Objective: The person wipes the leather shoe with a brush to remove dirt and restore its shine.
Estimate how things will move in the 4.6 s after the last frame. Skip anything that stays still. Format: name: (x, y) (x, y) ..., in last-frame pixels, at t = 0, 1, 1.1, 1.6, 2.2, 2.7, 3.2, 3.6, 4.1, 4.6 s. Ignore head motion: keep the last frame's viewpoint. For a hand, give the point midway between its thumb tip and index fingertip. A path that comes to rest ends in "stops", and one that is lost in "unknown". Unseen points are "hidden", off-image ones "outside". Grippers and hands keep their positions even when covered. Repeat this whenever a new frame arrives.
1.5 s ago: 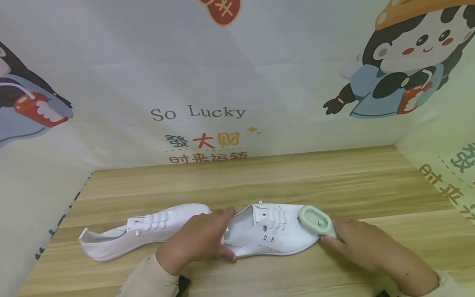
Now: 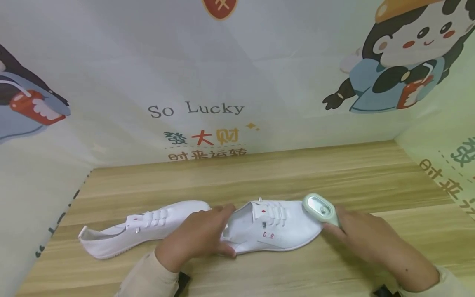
light green shoe brush: (328, 214) (324, 219) (323, 220) (328, 210) (323, 218) (320, 226) (319, 224) (323, 218) (322, 211) (326, 204)
left hand: (229, 230) (228, 230) (228, 231) (228, 230) (228, 229) (228, 231) (227, 229) (228, 229) (228, 229) (230, 220)
right hand: (312, 214) (307, 213) (306, 214) (314, 211) (307, 219) (304, 226) (305, 224) (309, 217) (309, 212) (312, 203)

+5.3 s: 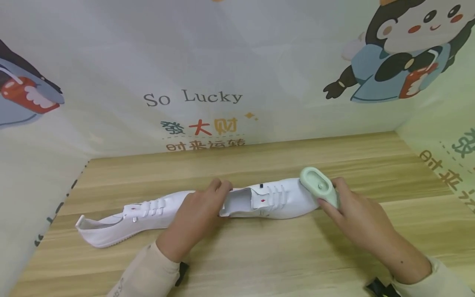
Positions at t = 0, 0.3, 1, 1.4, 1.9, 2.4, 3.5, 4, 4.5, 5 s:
white leather shoe: (267, 200) (266, 202) (262, 208) (260, 214) (261, 221) (262, 229) (266, 215) (265, 235) (263, 227) (263, 225)
light green shoe brush: (327, 191) (326, 192) (322, 194) (316, 195) (305, 206) (276, 218) (254, 230) (271, 228) (287, 221) (299, 210)
left hand: (223, 198) (220, 201) (224, 207) (224, 209) (227, 219) stops
right hand: (312, 190) (312, 191) (310, 190) (308, 196) (299, 204) (269, 215) (249, 228) (262, 226) (279, 219) (293, 211)

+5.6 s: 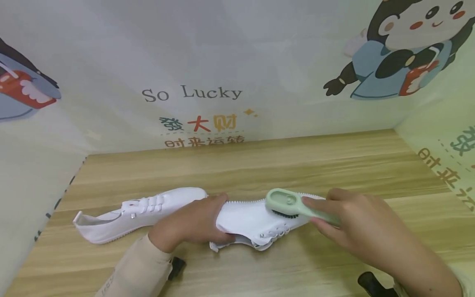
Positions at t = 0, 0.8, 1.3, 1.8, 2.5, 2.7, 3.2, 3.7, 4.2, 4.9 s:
white leather shoe: (263, 221) (263, 229) (263, 228) (262, 222) (262, 222) (262, 221) (262, 223) (263, 232) (265, 233) (262, 226)
light green shoe brush: (301, 206) (268, 217) (268, 215) (289, 210) (309, 205) (306, 205) (286, 210) (268, 220) (263, 222) (286, 211)
right hand: (295, 208) (264, 218) (264, 217) (283, 210) (304, 204) (300, 206) (281, 209) (264, 220) (260, 220) (282, 210)

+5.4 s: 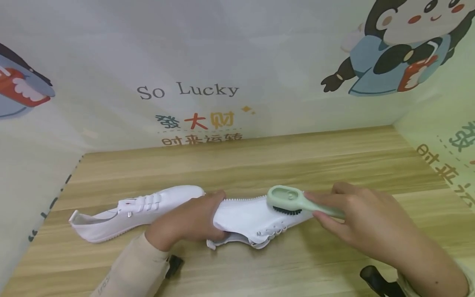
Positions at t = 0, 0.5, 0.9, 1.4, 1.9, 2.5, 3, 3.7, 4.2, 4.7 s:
white leather shoe: (260, 219) (261, 218) (260, 218) (260, 219) (261, 227) (264, 209) (260, 230) (260, 219) stops
light green shoe brush: (303, 202) (316, 198) (312, 196) (292, 201) (264, 211) (256, 224) (273, 218) (296, 205) (308, 200) (302, 199)
right hand: (298, 202) (311, 196) (306, 196) (286, 201) (261, 213) (254, 223) (270, 219) (292, 207) (302, 199) (297, 199)

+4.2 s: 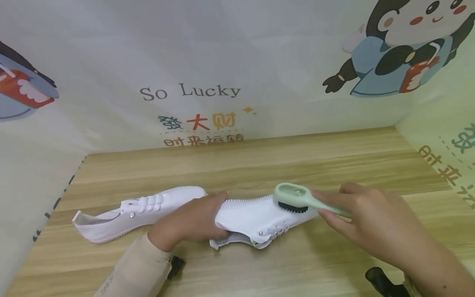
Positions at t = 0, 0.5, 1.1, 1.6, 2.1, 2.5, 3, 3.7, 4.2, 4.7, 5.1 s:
light green shoe brush: (310, 200) (304, 200) (280, 208) (263, 213) (271, 209) (279, 206) (293, 202) (308, 198) (301, 199) (276, 210) (268, 214)
right hand: (304, 200) (298, 199) (275, 210) (262, 217) (270, 212) (275, 205) (287, 200) (302, 196) (294, 198) (272, 210) (265, 215)

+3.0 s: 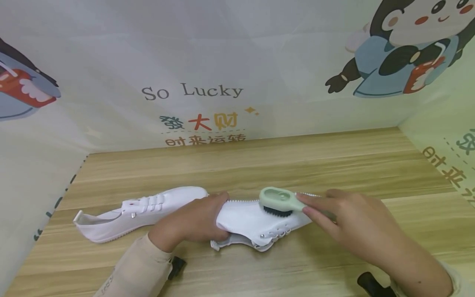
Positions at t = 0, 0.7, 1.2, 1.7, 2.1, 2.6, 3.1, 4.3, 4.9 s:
light green shoe brush: (295, 203) (311, 199) (304, 200) (278, 211) (270, 215) (280, 210) (293, 205) (289, 210) (275, 215)
right hand: (289, 202) (305, 197) (297, 199) (274, 211) (267, 216) (277, 210) (289, 205) (285, 209) (271, 215)

